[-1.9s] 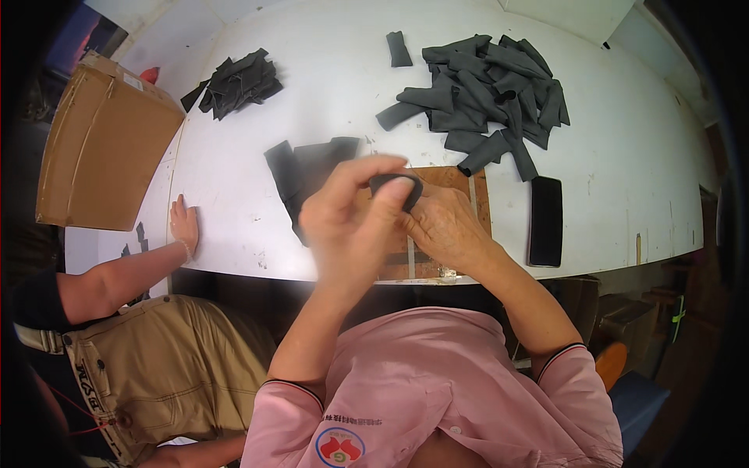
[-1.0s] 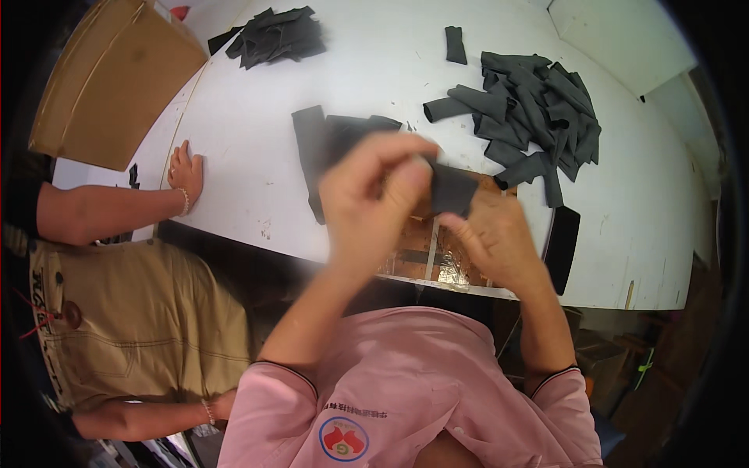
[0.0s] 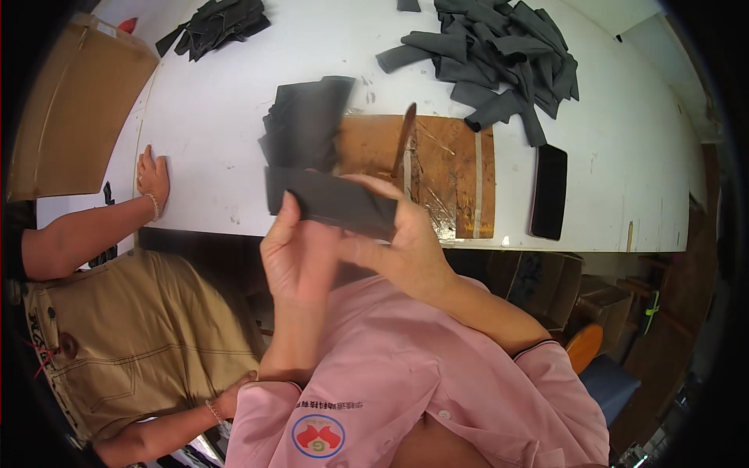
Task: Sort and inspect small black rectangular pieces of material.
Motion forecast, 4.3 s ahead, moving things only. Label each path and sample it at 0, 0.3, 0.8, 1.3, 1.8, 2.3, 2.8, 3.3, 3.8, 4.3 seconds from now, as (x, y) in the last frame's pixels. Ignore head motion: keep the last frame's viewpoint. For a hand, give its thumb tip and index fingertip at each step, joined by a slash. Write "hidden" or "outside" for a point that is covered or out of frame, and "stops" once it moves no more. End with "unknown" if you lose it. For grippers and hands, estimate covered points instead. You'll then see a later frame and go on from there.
black fabric sleeve: (334, 202) (392, 204) (444, 180) (432, 180) (413, 205) (412, 210) (413, 174) (408, 177) (410, 188) (409, 182)
left hand: (279, 197)/(290, 171) (326, 191)/(344, 170) (364, 199)/(375, 184) (417, 185)/(411, 186) (406, 209)/(402, 206) (405, 208)/(401, 208) (414, 186)/(412, 184) (405, 180)/(401, 180) (409, 181)/(405, 182) (406, 187)/(403, 187)
right hand: (342, 244)/(342, 198) (390, 220)/(388, 190) (441, 185)/(455, 192) (454, 192)/(458, 187) (424, 235)/(438, 211) (422, 206)/(420, 201) (421, 190)/(423, 184) (422, 185)/(422, 179) stops

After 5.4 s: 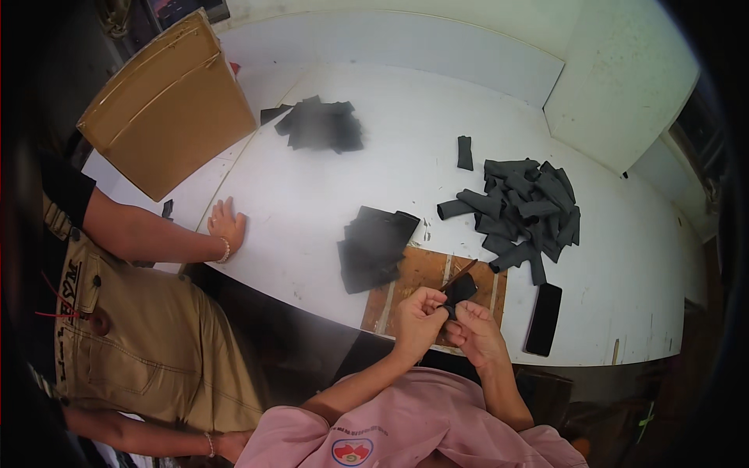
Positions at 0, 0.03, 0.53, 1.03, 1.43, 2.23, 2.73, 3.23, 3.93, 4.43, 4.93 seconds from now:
black fabric sleeve: (459, 294) (461, 292) (471, 324) (468, 304) (463, 308) (469, 278) (471, 295) (468, 318) (438, 273) (472, 288) (460, 281)
left hand: (444, 311)/(444, 300) (444, 309)/(444, 299) (454, 336)/(460, 315) (451, 318)/(455, 303) (453, 320)/(453, 307) (447, 268)/(465, 250) (456, 291)/(458, 268) (452, 310)/(457, 281) (420, 263)/(438, 246) (453, 291)/(448, 264) (447, 271)/(455, 259)
right hand: (460, 310)/(458, 313) (459, 310)/(458, 314) (470, 316)/(468, 320) (470, 309)/(472, 317) (470, 311)/(471, 318) (488, 262)/(480, 278) (482, 287)/(482, 287) (475, 291)/(479, 300) (452, 253)/(446, 268) (459, 260)/(455, 275) (466, 266)/(461, 264)

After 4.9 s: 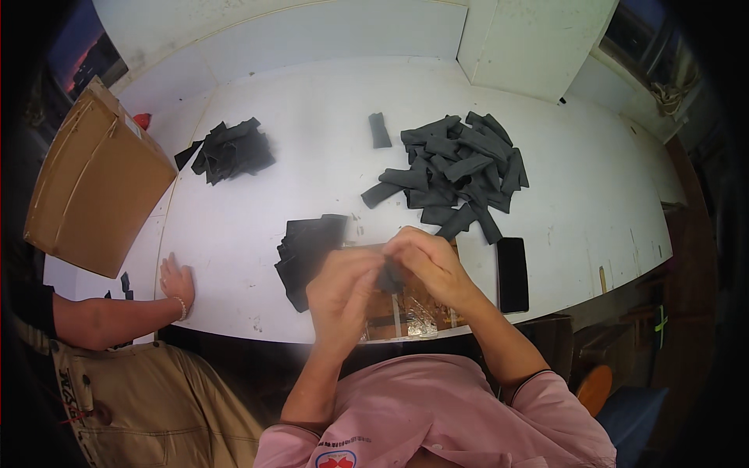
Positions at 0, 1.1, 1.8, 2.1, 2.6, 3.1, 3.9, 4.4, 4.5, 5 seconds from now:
black fabric sleeve: (390, 276) (372, 277) (375, 270) (376, 267) (391, 272) (368, 274) hidden hidden hidden hidden
black fabric sleeve: hidden hidden hidden hidden hidden hidden (326, 238) (310, 266) (312, 269) (369, 319)
left hand: (371, 271)/(376, 256) (357, 276)/(357, 263) (365, 281)/(365, 274) (392, 273)/(387, 261) (403, 276)/(397, 268) (334, 263)/(344, 260) (331, 252)/(311, 231) (301, 256)/(298, 251) (294, 257)/(293, 253) (332, 327)/(329, 324)
right hand: (392, 258)/(389, 255) (401, 289)/(408, 269) (384, 287)/(399, 278) (386, 284)/(393, 272) (386, 287)/(398, 286) (380, 290)/(398, 281) (453, 226)/(431, 246) (408, 308)/(403, 319) (399, 314)/(395, 324) (385, 325)/(369, 331)

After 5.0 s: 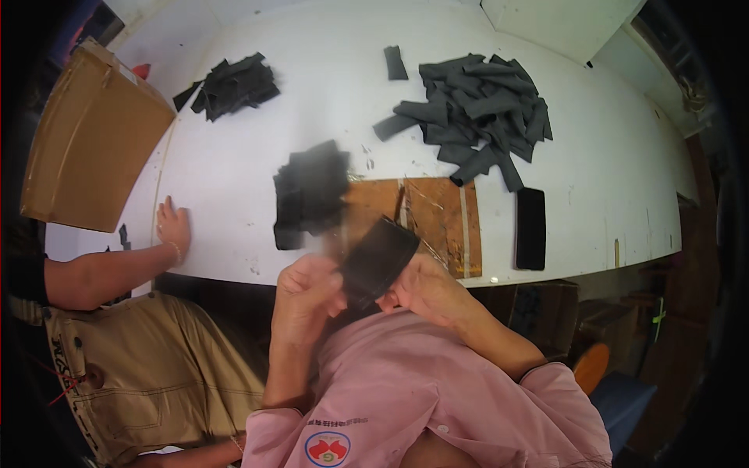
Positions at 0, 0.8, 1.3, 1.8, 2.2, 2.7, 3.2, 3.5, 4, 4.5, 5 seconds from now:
black fabric sleeve: (378, 261) (450, 237) (445, 235) (404, 245) (404, 236) (399, 241) (411, 300) (408, 255) (417, 293) (396, 245) (388, 204)
left hand: (336, 269)/(332, 265) (397, 273)/(393, 256) (402, 267)/(398, 260) (394, 264)/(389, 265) (392, 258)/(383, 245) (396, 264)/(393, 247) (390, 327)/(397, 296) (400, 280)/(379, 246) (402, 318)/(415, 263) (380, 227)/(381, 195) (363, 204)/(384, 174)
right hand: (395, 269)/(377, 276) (429, 251)/(421, 250) (423, 250)/(418, 248) (418, 280)/(428, 259) (414, 262)/(414, 252) (417, 257)/(415, 266) (421, 301)/(426, 308) (424, 273)/(431, 277) (425, 276)/(424, 278) (416, 210)/(422, 214) (397, 180)/(399, 204)

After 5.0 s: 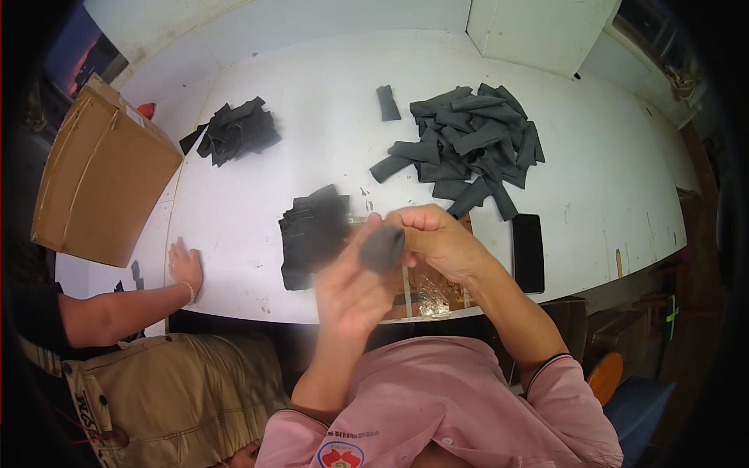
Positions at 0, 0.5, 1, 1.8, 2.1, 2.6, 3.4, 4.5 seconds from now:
black fabric sleeve: (383, 248) (377, 258) (394, 253) (402, 244) (374, 252) (438, 206) hidden hidden
black fabric sleeve: hidden hidden hidden hidden hidden hidden (305, 277) (398, 308)
left hand: (359, 250)/(377, 221) (364, 267)/(372, 241) (378, 257)/(374, 235) (406, 251)/(400, 238) (336, 246)/(345, 239) (300, 254)/(297, 243) (293, 262)/(280, 259) (370, 301)/(374, 301)
right hand: (389, 226)/(393, 247) (387, 241)/(391, 255) (408, 244)/(408, 229) (393, 266)/(405, 260) (387, 270)/(410, 263) (427, 224)/(429, 237) (385, 312)/(388, 323) (395, 309)/(397, 305)

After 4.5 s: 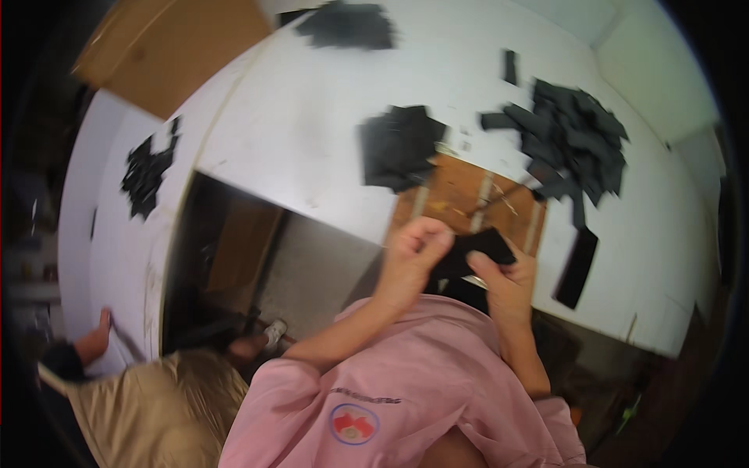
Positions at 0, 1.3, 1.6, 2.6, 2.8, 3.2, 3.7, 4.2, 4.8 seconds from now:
black fabric sleeve: (472, 254) (482, 229) (476, 230) (490, 299) (499, 255) (529, 180) (487, 157) (494, 199) (502, 189)
left hand: (447, 234)/(449, 237) (464, 258)/(463, 254) (458, 246)/(461, 238) (499, 299)/(516, 273) (492, 247)/(489, 231) (509, 156)/(537, 132) (459, 146)/(477, 127) (484, 187)/(489, 167) (501, 185)/(504, 159)
right hand: (471, 253)/(472, 251) (470, 279)/(484, 260) (476, 258)/(483, 251) (500, 263)/(497, 269) (513, 244)/(514, 244) (552, 159)/(543, 180) (511, 152)/(506, 177) (506, 173)/(500, 195) (513, 173)/(503, 185)

